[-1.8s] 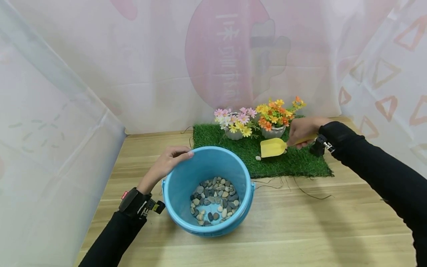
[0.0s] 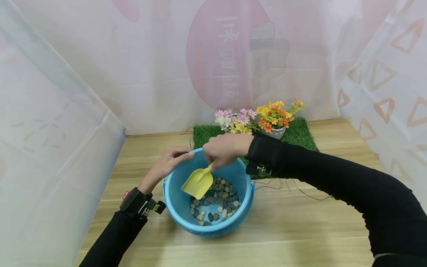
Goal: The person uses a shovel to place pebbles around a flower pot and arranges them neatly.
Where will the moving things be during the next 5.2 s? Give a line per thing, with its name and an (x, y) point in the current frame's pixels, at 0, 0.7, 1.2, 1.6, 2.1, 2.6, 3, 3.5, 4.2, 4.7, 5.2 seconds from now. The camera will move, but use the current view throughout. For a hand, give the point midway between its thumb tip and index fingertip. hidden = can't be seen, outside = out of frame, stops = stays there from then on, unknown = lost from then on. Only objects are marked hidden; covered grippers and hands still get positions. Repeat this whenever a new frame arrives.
yellow toy shovel: (201, 179) (205, 189) (217, 200) (215, 204) (211, 205) (207, 203) (204, 201) (204, 199) (202, 197) (204, 195) (214, 183)
round brown pebble: (216, 217) (216, 217) (211, 219) (208, 221) (203, 223) (199, 222) (196, 220) (194, 218) (189, 217) (191, 214) (199, 200)
right hand: (210, 166) (207, 178) (214, 185) (217, 189) (214, 191) (212, 187) (212, 183) (214, 181) (215, 180) (219, 178) (228, 169)

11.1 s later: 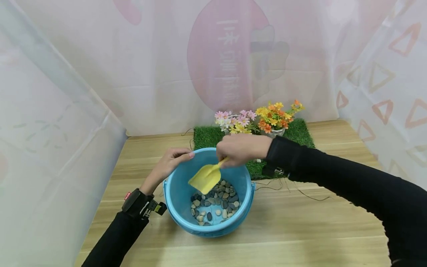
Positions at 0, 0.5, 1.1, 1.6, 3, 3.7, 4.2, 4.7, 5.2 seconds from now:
yellow toy shovel: hidden (212, 187) (211, 190) (217, 197) (207, 202) (205, 199) (203, 199) (203, 198) (209, 192)
cream oval pebble: (218, 212) (218, 212) (218, 212) hidden (203, 222) (196, 220) (195, 220) (194, 218) (197, 211)

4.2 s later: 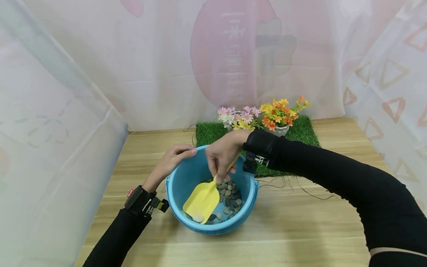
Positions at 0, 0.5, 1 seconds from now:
yellow toy shovel: (206, 197) (206, 196) (212, 190)
cream oval pebble: (197, 218) (196, 216) (199, 209)
right hand: (214, 181) (218, 179) (225, 175)

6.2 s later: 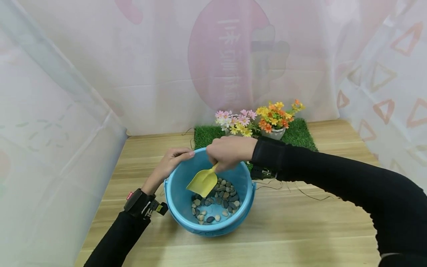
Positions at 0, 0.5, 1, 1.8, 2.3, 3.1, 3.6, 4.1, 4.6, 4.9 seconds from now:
yellow toy shovel: hidden (204, 184) (203, 186) (207, 190) (212, 193) (219, 204) (218, 204) (212, 204) (208, 200) (205, 198)
gray-beige pebble: (207, 202) (207, 202) (207, 202) (211, 208) (213, 212) (219, 221) (218, 221) (210, 223) (201, 221) (196, 218)

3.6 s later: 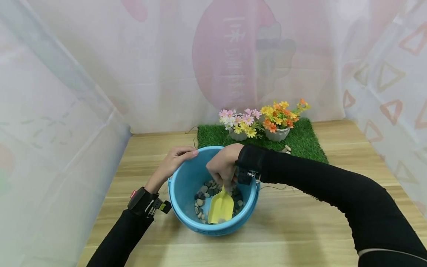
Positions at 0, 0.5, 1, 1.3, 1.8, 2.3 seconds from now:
yellow toy shovel: (222, 203) (215, 204) (212, 199) (208, 198) stops
gray-beige pebble: (222, 220) (213, 222) (204, 220) (199, 217) (198, 218) (195, 215)
right hand: (223, 189) (219, 189) (218, 182) (218, 180) (216, 181) (220, 178)

